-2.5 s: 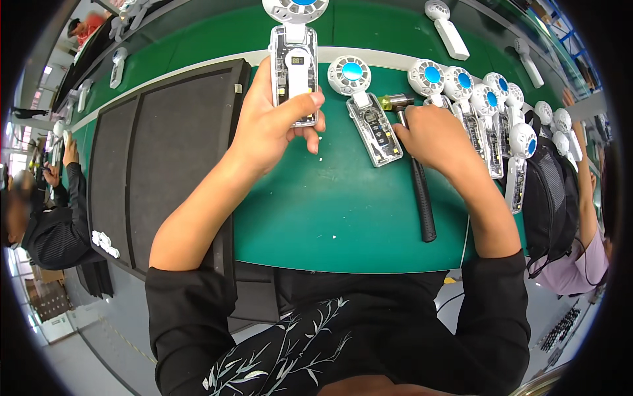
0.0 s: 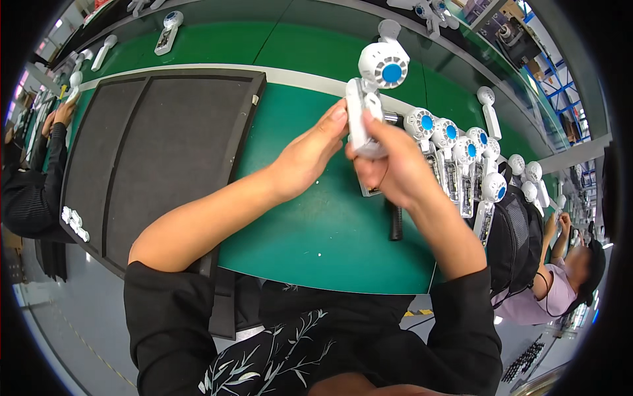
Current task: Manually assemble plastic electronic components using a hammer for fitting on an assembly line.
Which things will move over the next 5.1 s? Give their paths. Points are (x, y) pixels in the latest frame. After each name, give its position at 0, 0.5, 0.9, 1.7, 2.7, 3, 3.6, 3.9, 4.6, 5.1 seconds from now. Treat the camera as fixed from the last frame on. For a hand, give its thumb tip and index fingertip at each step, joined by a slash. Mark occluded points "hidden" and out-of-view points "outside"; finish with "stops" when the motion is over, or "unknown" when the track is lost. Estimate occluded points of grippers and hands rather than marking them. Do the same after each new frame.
white handheld fan: (374, 99) (474, 94) stops
white handheld fan: (367, 183) (367, 183) (312, 75) hidden (311, 59) (332, 76) (345, 92) (333, 90) (325, 83) (344, 98)
yellow-tipped hammer with black handle: (395, 203) (395, 203) (395, 203) (395, 203) (395, 203) (395, 203) (395, 203) (394, 174) (403, 152) (400, 123)
small white cover plate: hidden hidden hidden (84, 241) (346, 99) (346, 120) (341, 115) (334, 106) (326, 99) (342, 115)
left hand: (333, 104)/(357, 104) (321, 92)/(328, 94) (348, 98)/(349, 99) (299, 61)/(296, 58) (345, 118)/(332, 77) (352, 141)/(343, 92) (349, 143)/(349, 109) (341, 134)/(339, 109) (342, 125)/(340, 102) (348, 144)/(353, 114)
right hand: (376, 120)/(357, 126) (352, 101)/(361, 86) (278, 37)/(303, 20) (94, 236)/(93, 234) (369, 81)/(363, 73) (359, 112)/(358, 105) (362, 105)/(362, 98) (388, 152)/(400, 157) (378, 149)/(380, 177) (392, 114)/(379, 99)

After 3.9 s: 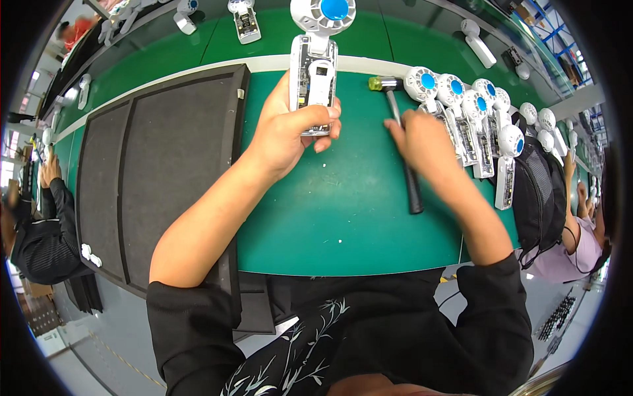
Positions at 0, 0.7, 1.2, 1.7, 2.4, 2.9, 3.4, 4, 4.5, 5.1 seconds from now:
white handheld fan: (315, 67) (310, 61) (335, 72) (347, 83) (321, 61) (311, 51) (336, 79) (400, 2) hidden hidden
yellow-tipped hammer with black handle: (404, 144) (411, 121) (402, 88) (402, 73) (437, 136) (415, 126) (357, 186) stops
small white cover plate: (319, 84) (309, 78) (330, 93) (340, 101) (310, 82) (300, 76) (322, 106) hidden hidden hidden
left hand: (336, 113)/(329, 86) (334, 103)/(328, 79) (344, 123)/(344, 88) (356, 131)/(362, 92) (344, 110)/(339, 75) (339, 92)/(333, 62) (321, 70)/(344, 96) (307, 84)/(324, 52) (97, 364)/(114, 383) unknown
right hand: (394, 121)/(408, 124) (379, 122)/(389, 151) (385, 81)/(369, 67) (352, 78)/(354, 68) (423, 131)/(423, 153) (409, 118)/(411, 148) (373, 106)/(376, 81) (387, 18)/(393, 25) (405, 18)/outside (99, 243)/(91, 238)

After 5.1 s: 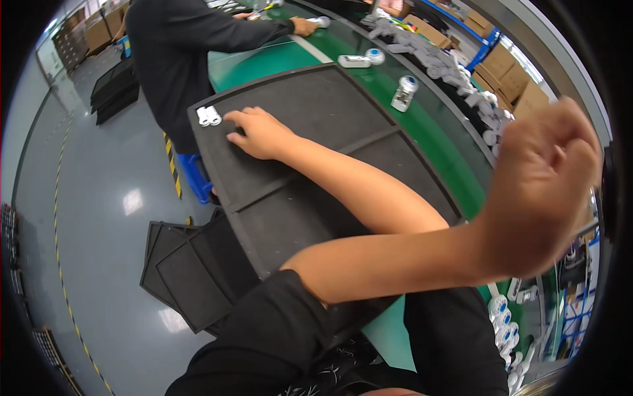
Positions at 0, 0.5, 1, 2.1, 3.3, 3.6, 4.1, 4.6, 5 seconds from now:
white handheld fan: (404, 93) (404, 93) (404, 93) (444, 132) (553, 337) (552, 303) (553, 286) (561, 306) (564, 312)
yellow-tipped hammer with black handle: (441, 327) (441, 327) (441, 327) (441, 327) (441, 327) (441, 327) (493, 315) (518, 342) (511, 316)
small white cover plate: (214, 116) (296, 115) (540, 305) (541, 331) (532, 331) (532, 291) (521, 260) (524, 278) (524, 287)
left hand: (581, 186)/(582, 216) (578, 147)/(573, 176) (493, 309)/(486, 297) (426, 139)/(415, 124) (509, 337)/(520, 310) (515, 301)/(517, 282) (511, 269)/(509, 254) (512, 292)/(516, 270) (512, 299)/(519, 273)
right hand: (236, 135)/(234, 120) (300, 124)/(306, 112) (542, 310)/(545, 302) (545, 334)/(550, 324) (521, 324)/(528, 321) (496, 317)/(499, 311) (487, 313)/(477, 319) (510, 337)/(494, 343) (508, 323)/(494, 333)

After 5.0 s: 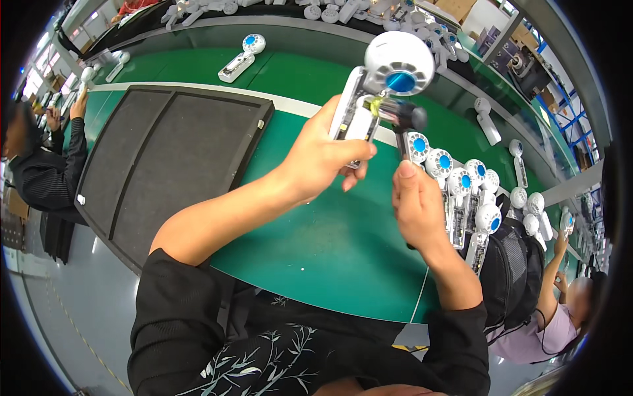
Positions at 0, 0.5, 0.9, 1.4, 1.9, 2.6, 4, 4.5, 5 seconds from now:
white handheld fan: (370, 101) (158, 173) (215, 157) (220, 158) (212, 158) (382, 148) (445, 335) stops
yellow-tipped hammer with black handle: (407, 168) (417, 195) (375, 209) (375, 209) (374, 208) (371, 220) (371, 212) (369, 208) (375, 201)
black two-section tray: (168, 163) (168, 163) (168, 163) (168, 163) (168, 163) (168, 163) (174, 174) (159, 297) (173, 309)
small white cover plate: (361, 123) (353, 106) (354, 119) (360, 125) (358, 122) hidden hidden hidden hidden
left hand: (373, 148)/(371, 110) (346, 87)/(354, 95) (344, 94)/(359, 107) (350, 107)/(363, 117) (347, 109)/(364, 122) (391, 159)/(396, 145) (136, 252)/(140, 259) (158, 362)/(162, 360) (181, 354)/(182, 357)
right hand: (411, 181)/(406, 203) (414, 175)/(403, 185) (368, 203)/(370, 186) (367, 204)/(369, 187) (366, 204)/(368, 187) (394, 176)/(376, 184) (354, 186)/(349, 181) (358, 183)/(353, 179) (370, 177)/(363, 173)

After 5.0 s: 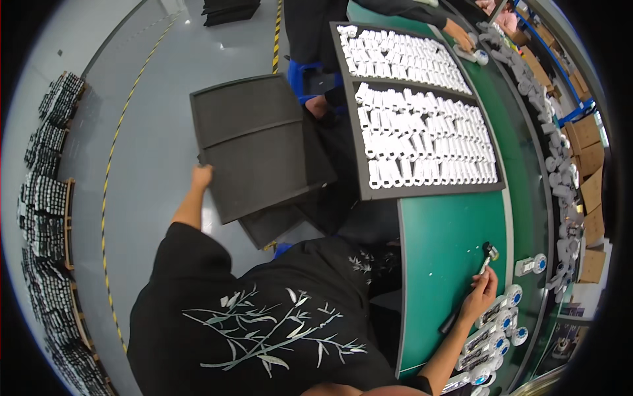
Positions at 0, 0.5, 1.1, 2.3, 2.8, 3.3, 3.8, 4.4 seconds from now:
white handheld fan: (500, 305) (500, 305) (500, 305) hidden (497, 300) (507, 227) (502, 239) (517, 253)
black two-section tray: (259, 147) (291, 153) stops
small white cover plate: hidden hidden hidden hidden (497, 179) (491, 170) (528, 180) (512, 279)
left hand: (212, 169)/(208, 170) (309, 381)/(361, 321) outside (541, 373)/(541, 364) (509, 259)/(512, 246) (506, 245)/(506, 239) (505, 251)/(506, 239) (498, 283)/(522, 249)
right hand: (485, 275)/(484, 269) (484, 273)/(483, 267) (479, 266)/(477, 260) (475, 269)/(477, 264) (509, 283)/(524, 286) (493, 173)/(496, 174) (522, 182)/(524, 180) (512, 278)/(520, 276)

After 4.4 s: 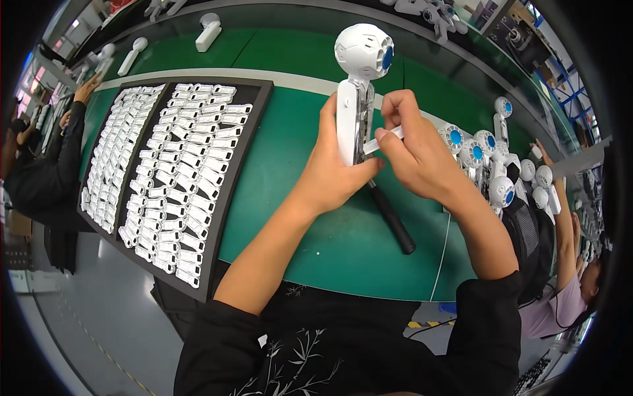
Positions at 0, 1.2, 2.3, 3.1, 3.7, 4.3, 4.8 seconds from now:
white handheld fan: (358, 99) (342, 99) (311, 94) (302, 108) (384, 78) stops
white handheld fan: (208, 32) (208, 32) (208, 32) (208, 32) (208, 32) (325, 33) (286, 109)
yellow-tipped hammer with black handle: (384, 203) (384, 203) (491, 214) (379, 191) (367, 202) stops
small white cover plate: (384, 140) (351, 123) (330, 112) (321, 132) hidden hidden hidden
left hand: (381, 157)/(351, 93) (366, 149)/(353, 106) (348, 140)/(336, 99) (310, 102)/(338, 108) (317, 106)/(329, 100) (318, 106)/(335, 104) (216, 108)/(279, 75)
right hand: (385, 132)/(392, 112) (379, 120)/(369, 92) (395, 164)/(397, 186) (377, 147)/(385, 152) (341, 62)/(360, 45) (308, 44)/(341, 44) (325, 134)/(317, 92)

